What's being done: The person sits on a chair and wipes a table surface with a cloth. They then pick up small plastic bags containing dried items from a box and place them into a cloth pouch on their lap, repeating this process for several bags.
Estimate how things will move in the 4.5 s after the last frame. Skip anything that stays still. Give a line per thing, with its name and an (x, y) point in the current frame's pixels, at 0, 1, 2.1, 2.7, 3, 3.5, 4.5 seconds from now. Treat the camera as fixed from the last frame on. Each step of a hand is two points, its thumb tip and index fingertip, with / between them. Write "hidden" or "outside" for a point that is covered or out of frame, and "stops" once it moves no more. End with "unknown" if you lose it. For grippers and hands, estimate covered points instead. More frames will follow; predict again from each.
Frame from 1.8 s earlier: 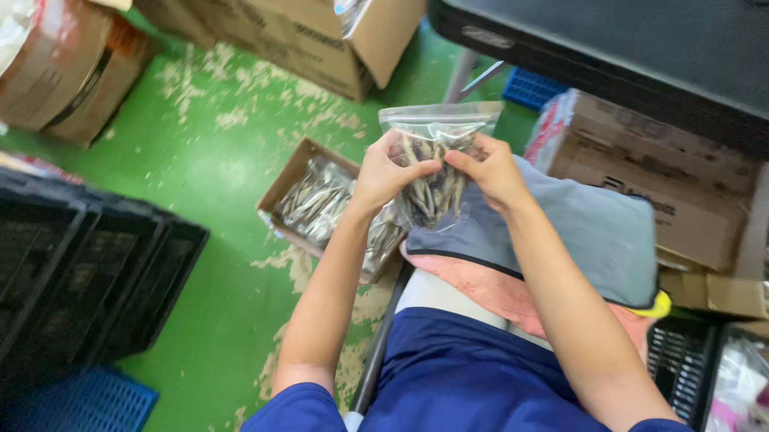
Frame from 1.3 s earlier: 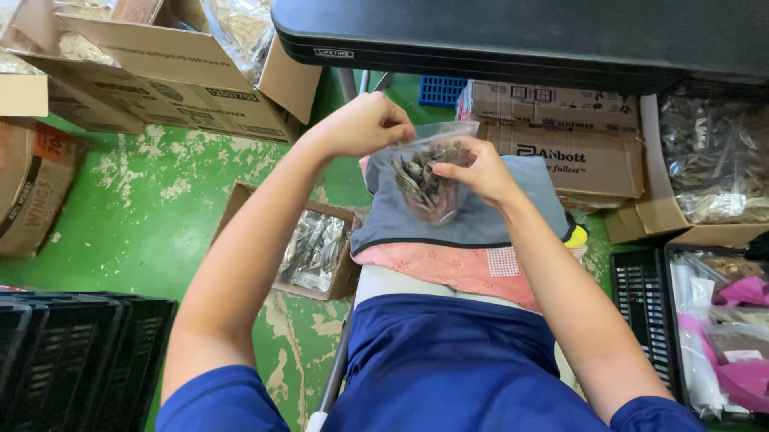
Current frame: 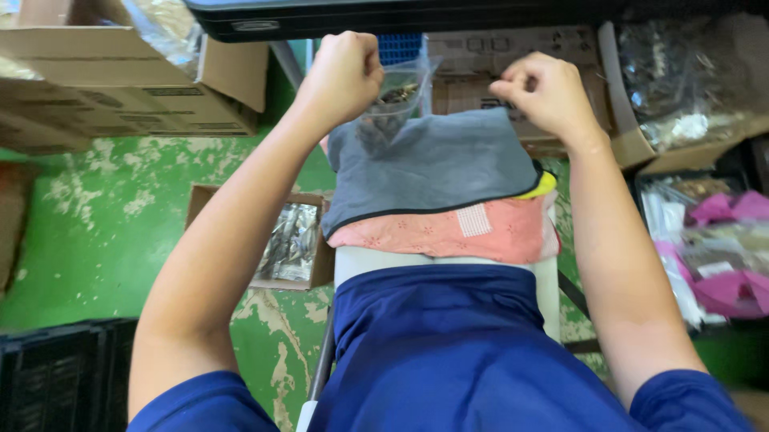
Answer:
clear zip bag of dried fish: (392, 102) (394, 108) (374, 140) (378, 142) (375, 133) (378, 146) (369, 132)
grey and yellow cloth: (433, 168) (434, 173) (395, 162) (399, 152) (400, 149) (398, 154) (398, 158)
left hand: (374, 67)/(369, 75) (376, 79)/(362, 90) (370, 98)/(373, 89) (374, 108)/(369, 96) (368, 105)/(364, 93) (374, 108)/(371, 101) (361, 100)/(360, 97)
right hand: (497, 90)/(514, 87) (551, 151)/(523, 184) (379, 101)/(393, 81) (377, 96)/(396, 67) (385, 98)/(389, 61) (368, 99)/(365, 60) (383, 108)/(358, 68)

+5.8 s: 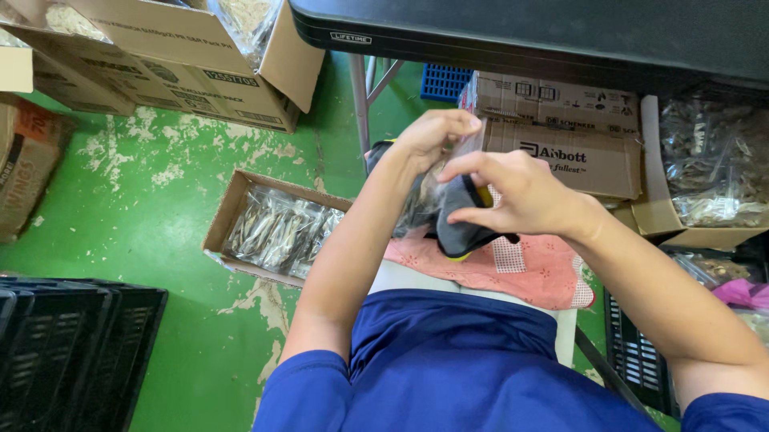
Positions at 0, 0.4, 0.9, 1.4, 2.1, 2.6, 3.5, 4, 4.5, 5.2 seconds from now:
clear zip bag of dried fish: (433, 186) (418, 190) (430, 184) (435, 164) (433, 172) (455, 183) (454, 168) (434, 70) outside outside
grey and yellow cloth: (457, 216) (453, 189) (460, 180) (475, 185) (496, 199) (503, 199) (469, 204) stops
left hand: (475, 126)/(478, 127) (447, 124)/(453, 127) (454, 148)/(453, 138) (432, 135)/(433, 134) (416, 120)/(415, 122) (426, 134)/(427, 135) (394, 110)/(395, 112) unknown
right hand: (450, 217)/(446, 176) (458, 141)/(464, 114) (465, 128)/(489, 88) (485, 147)/(480, 99) (500, 176)/(484, 124) (521, 174)/(520, 119) (612, 109)/(616, 96) (558, 141)/(573, 89) (480, 116)/(482, 81) (340, 227)/(331, 201)

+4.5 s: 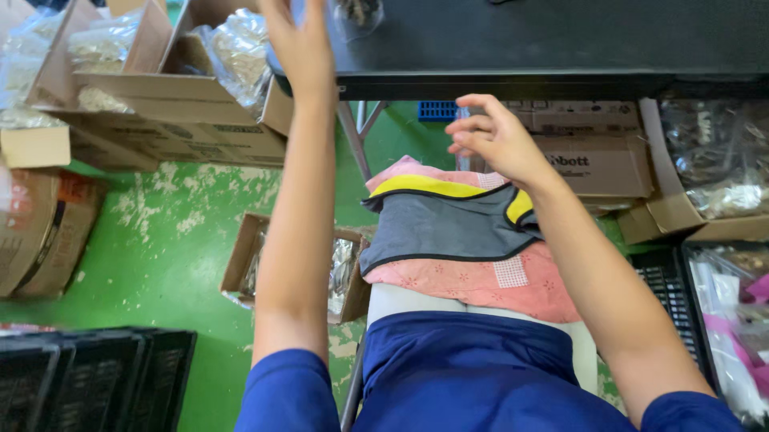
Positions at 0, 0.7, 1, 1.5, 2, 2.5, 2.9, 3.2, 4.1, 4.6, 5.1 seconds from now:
clear zip bag of dried fish: hidden hidden hidden (314, 258) (410, 191) (431, 172) (427, 196) (430, 197) (419, 187) (437, 162) (429, 162)
grey and yellow cloth: (451, 222) (451, 222) (451, 222) (451, 222) (451, 222) (451, 222) (473, 239) (459, 254) (459, 254) (466, 236) (509, 219)
pink patterned cloth: (487, 278) (487, 278) (487, 278) (487, 278) (487, 278) (487, 278) (519, 293) (493, 298) stops
left hand: (324, 13)/(313, 1) (322, 277)/(301, 269) (307, 288)/(290, 267) (302, 280)/(297, 261) (369, 160)/(384, 156) (411, 128)/(414, 137) (420, 139)/(423, 147) (420, 161)/(425, 165) (408, 142)/(411, 144) (429, 127)/(421, 128) (418, 124)/(409, 130)
right hand: (461, 137)/(459, 104) (344, 252)/(334, 229) (349, 254)/(337, 231) (333, 248)/(327, 211) (439, 190)/(433, 165) (420, 255)/(425, 238) (399, 311)/(400, 305) (448, 211)/(451, 205) (430, 184)/(438, 169) (548, 170)/(576, 156) (728, 153)/(711, 146)

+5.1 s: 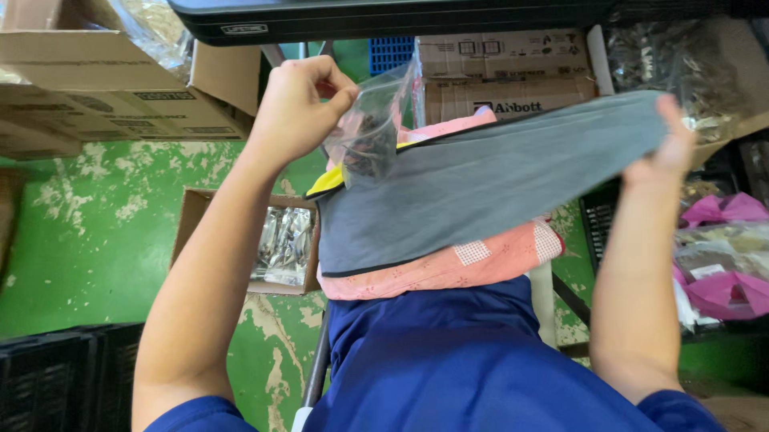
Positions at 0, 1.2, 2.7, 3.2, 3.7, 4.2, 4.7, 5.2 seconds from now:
clear zip bag of dried fish: (368, 132) (355, 148) (369, 164) (371, 167) (367, 157) (373, 165) (379, 162) (380, 168)
grey and yellow cloth: (463, 186) (368, 208) (359, 213) (359, 214) (353, 211) (371, 213) (372, 216) (366, 245)
left hand: (350, 89)/(342, 97) (359, 103)/(361, 101) (361, 126)/(361, 119) (369, 127)/(370, 121) (358, 120)/(357, 115) (371, 121)/(371, 115) (373, 120)/(372, 116) (378, 105)/(379, 101)
right hand: (667, 103)/(652, 97) (365, 121)/(376, 105) (374, 129)/(380, 101) (370, 137)/(351, 94) (382, 139)/(369, 93) (382, 130)/(355, 85) (386, 137)/(357, 72) (388, 203)/(359, 182)

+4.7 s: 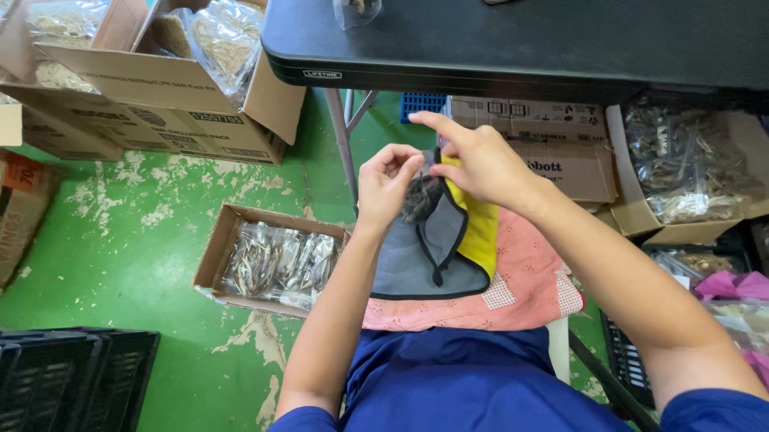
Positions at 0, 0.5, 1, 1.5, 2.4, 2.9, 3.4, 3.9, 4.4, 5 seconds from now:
clear zip bag of dried fish: (419, 194) (418, 201) (410, 217) (419, 209) (416, 209) (409, 195) (412, 196) (435, 188) (424, 191) (411, 195)
grey and yellow cloth: (442, 238) (437, 263) (434, 276) (444, 245) (442, 239) (438, 240) (438, 245) (438, 263) (432, 238) (437, 244)
left hand: (419, 156)/(418, 153) (423, 144)/(424, 141) (483, 184)/(486, 183) (433, 177)/(433, 165) (416, 173)/(418, 167) (409, 166)/(408, 162) (401, 156)/(403, 155) (451, 158)/(451, 156) (423, 169)/(429, 169) (407, 170)/(409, 169)
right hand: (433, 173)/(415, 115) (431, 232)/(409, 210) (419, 243)/(398, 230) (439, 162)/(448, 125) (433, 177)/(433, 128) (438, 182)/(438, 138) (448, 190)/(440, 152) (440, 252)/(412, 229) (439, 174)/(449, 145) (435, 180)/(430, 144)

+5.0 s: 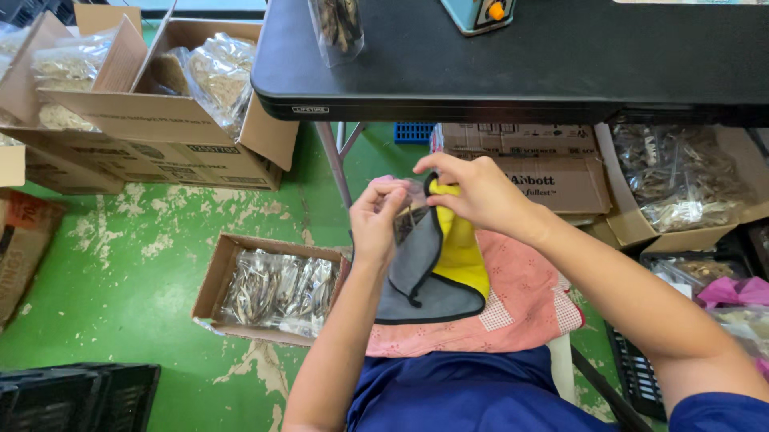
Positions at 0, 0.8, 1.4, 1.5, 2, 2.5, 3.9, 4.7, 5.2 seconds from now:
clear zip bag of dried fish: (407, 214) (433, 219) (396, 17) (383, 5) (342, 42) stops
clear zip bag of dried fish: hidden hidden hidden hidden hidden hidden (352, 196) (426, 217) (419, 220)
grey and yellow cloth: (435, 262) (454, 251) (450, 254) (448, 251) (443, 261) (421, 261) (419, 260) (463, 254) (432, 268)
left hand: (401, 190)/(403, 189) (399, 183)/(401, 182) outside outside (406, 178)/(404, 174) (290, 279)/(280, 283) (346, 199)/(332, 184) (419, 221)/(411, 204) (412, 186)/(411, 184)
right hand: (428, 201)/(422, 166) (503, 186)/(505, 150) (545, 178)/(552, 160) (534, 179)/(540, 162) (439, 176)/(438, 166) (314, 259)/(305, 240) (460, 206)/(460, 206) (511, 218)/(516, 202) (434, 192)/(434, 181)

